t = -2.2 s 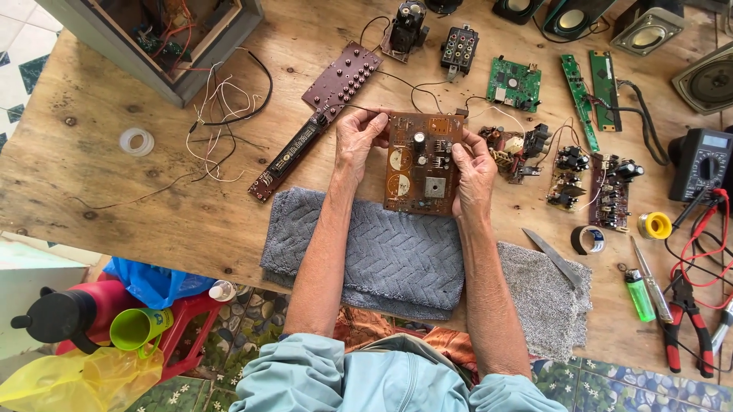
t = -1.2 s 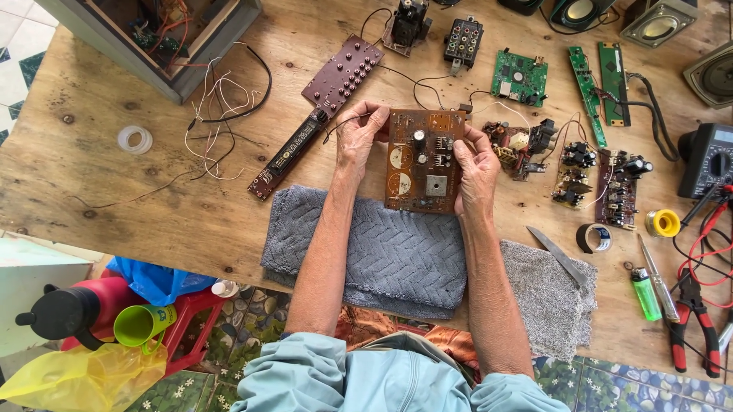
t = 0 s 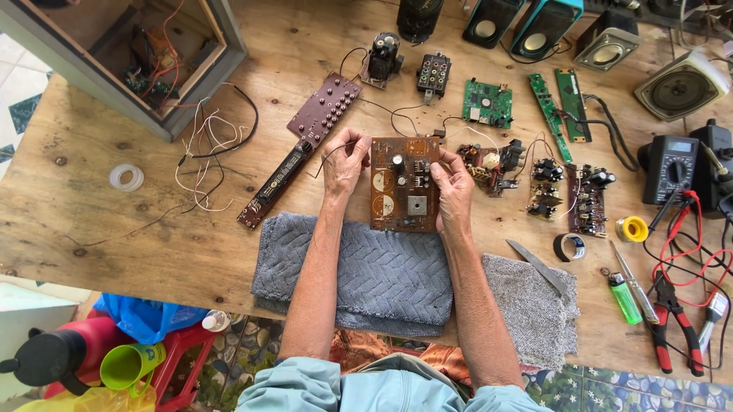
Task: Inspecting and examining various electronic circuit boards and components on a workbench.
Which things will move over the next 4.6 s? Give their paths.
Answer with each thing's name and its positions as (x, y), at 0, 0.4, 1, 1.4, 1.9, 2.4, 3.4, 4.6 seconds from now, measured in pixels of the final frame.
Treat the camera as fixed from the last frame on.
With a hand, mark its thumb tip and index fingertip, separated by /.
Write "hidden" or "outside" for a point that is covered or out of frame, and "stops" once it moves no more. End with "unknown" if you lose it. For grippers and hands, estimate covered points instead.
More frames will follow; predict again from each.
brown square circuit board with capacitors and a black wire lead: (405, 184) (406, 183) (405, 182) (405, 183) (405, 183) (405, 182) (403, 182) (365, 169)
left hand: (370, 134)/(368, 143) (368, 133)/(369, 144) (368, 134)/(368, 143) (368, 136)/(368, 142) (366, 132)/(370, 143) (369, 138)/(369, 139) (371, 138)/(370, 140) (323, 131)/(322, 131)
right hand: (435, 162)/(437, 149) (432, 164)/(435, 150) (433, 162)/(436, 147) (432, 162)/(435, 147) (432, 162)/(435, 147) (432, 162)/(435, 148) (430, 161)/(432, 149) (399, 185)/(403, 161)

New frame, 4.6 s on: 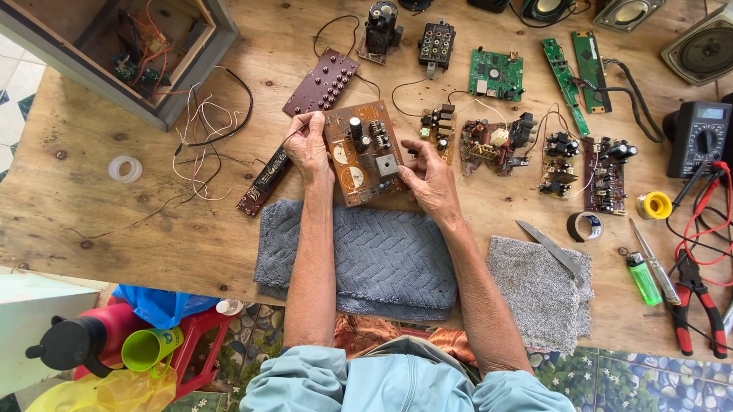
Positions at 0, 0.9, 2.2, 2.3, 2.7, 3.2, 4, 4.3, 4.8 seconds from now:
left hand: (320, 113)/(318, 114) (330, 120)/(335, 112) (329, 118)/(332, 112) (328, 117)/(332, 111) (328, 114)/(332, 106) (324, 109)/(326, 101) (307, 113)/(314, 103) stops
right hand: (399, 168)/(403, 142) (402, 173)/(403, 154) (398, 190)/(397, 152) stops

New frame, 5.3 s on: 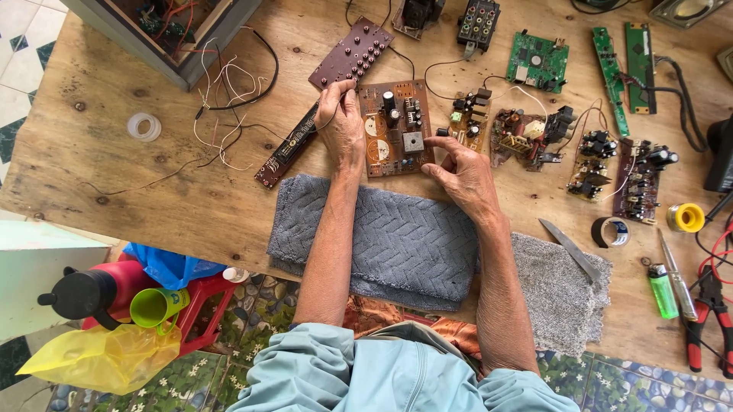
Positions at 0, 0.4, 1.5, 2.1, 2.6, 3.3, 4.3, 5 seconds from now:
brown square circuit board with capacitors and a black wire lead: (395, 128) (390, 129) (393, 135) (395, 134) (395, 135) (397, 135) (405, 147) (404, 144)
left hand: (349, 89)/(353, 83) (344, 93)/(350, 85) (352, 86)/(354, 74) (355, 83)/(356, 74) (355, 83)/(353, 74) (359, 81)/(354, 72) (366, 89)/(366, 82) (377, 91)/(375, 85)
right hand: (424, 168)/(425, 142) (399, 100)/(402, 98) (379, 108)/(385, 100) (384, 109)/(388, 100) (383, 110)/(388, 101) (382, 109)/(387, 98) (381, 91)/(389, 93) (383, 86)/(388, 91)

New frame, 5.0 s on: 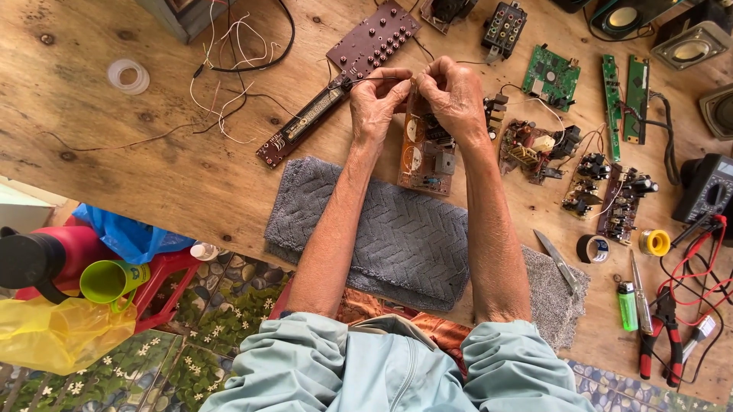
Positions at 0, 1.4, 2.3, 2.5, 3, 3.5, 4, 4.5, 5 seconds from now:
left hand: (412, 82)/(410, 75) (412, 92)/(412, 62) (405, 73)/(403, 61) (406, 73)/(403, 60) (407, 77)/(406, 60) (411, 81)/(412, 57) (406, 80)/(408, 55) stops
right hand: (420, 77)/(424, 83) (427, 125)/(447, 105) (429, 124)/(442, 110) (430, 124)/(444, 109) (431, 124)/(444, 108) (428, 125)/(443, 106) (420, 101)/(430, 83) (412, 89)/(415, 87) (412, 87)/(415, 86)

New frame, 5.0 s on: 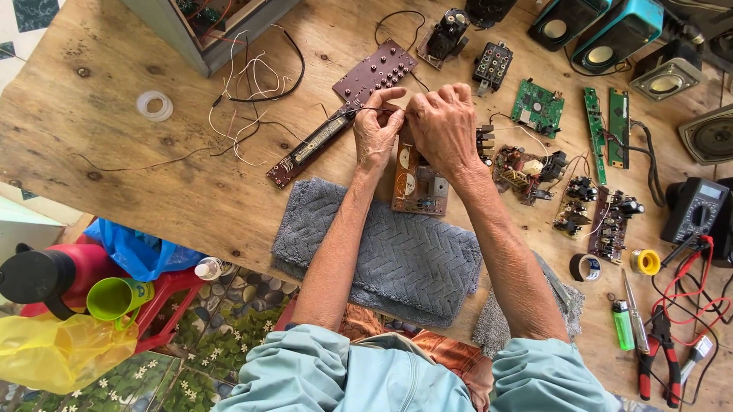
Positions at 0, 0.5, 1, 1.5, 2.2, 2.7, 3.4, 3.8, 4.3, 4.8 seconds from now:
brown square circuit board with capacitors and a black wire lead: (423, 166) (424, 167) (423, 167) (422, 164) (385, 205) (300, 225) (438, 174) (440, 164) (445, 161) (454, 165)
left hand: (400, 110)/(402, 88) (401, 115)/(405, 93) (400, 114)/(403, 92) (400, 112)/(397, 88) (356, 159)/(353, 132) (255, 184)/(230, 164) (418, 119)/(417, 89) (417, 117)/(419, 89) (420, 111)/(416, 85) (434, 112)/(431, 87)
right hand: (409, 114)/(412, 113) (411, 104)/(407, 98) (409, 107)/(418, 109) (416, 115)/(412, 99) (360, 157)/(357, 152) (256, 177)/(248, 174) (415, 109)/(428, 109) (460, 112)/(459, 101) (491, 149)/(507, 129) (484, 165)/(500, 146)

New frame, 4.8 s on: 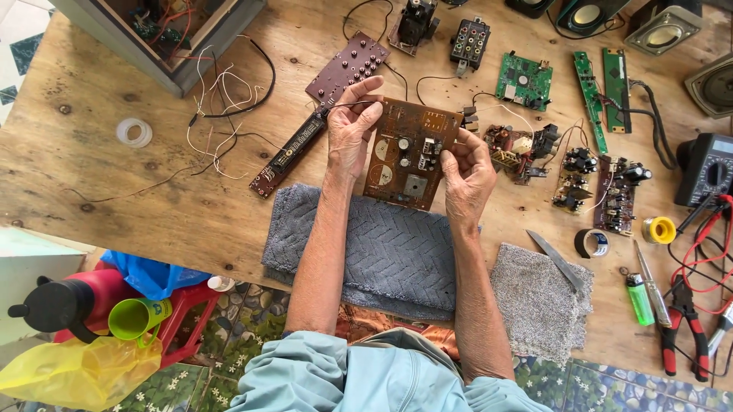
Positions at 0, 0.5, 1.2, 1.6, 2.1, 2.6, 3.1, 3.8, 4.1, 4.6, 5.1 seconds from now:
left hand: (383, 103)/(378, 78) (380, 104)/(381, 97) (381, 95)/(383, 95) (402, 115)/(388, 98) (397, 108)/(383, 99) (387, 97)/(384, 102) (385, 97)/(387, 102) (379, 99)/(378, 108) (377, 98)/(374, 112) (381, 103)/(377, 109) (388, 107)/(384, 104)
right hand: (442, 150)/(456, 129) (449, 149)/(465, 127) (449, 149)/(465, 128) (448, 148)/(464, 128) (449, 148)/(465, 128) (448, 149)/(465, 127) (448, 148)/(464, 127) (452, 148)/(465, 127) (452, 147)/(464, 127) (454, 146)/(466, 128) (458, 145)/(470, 126)

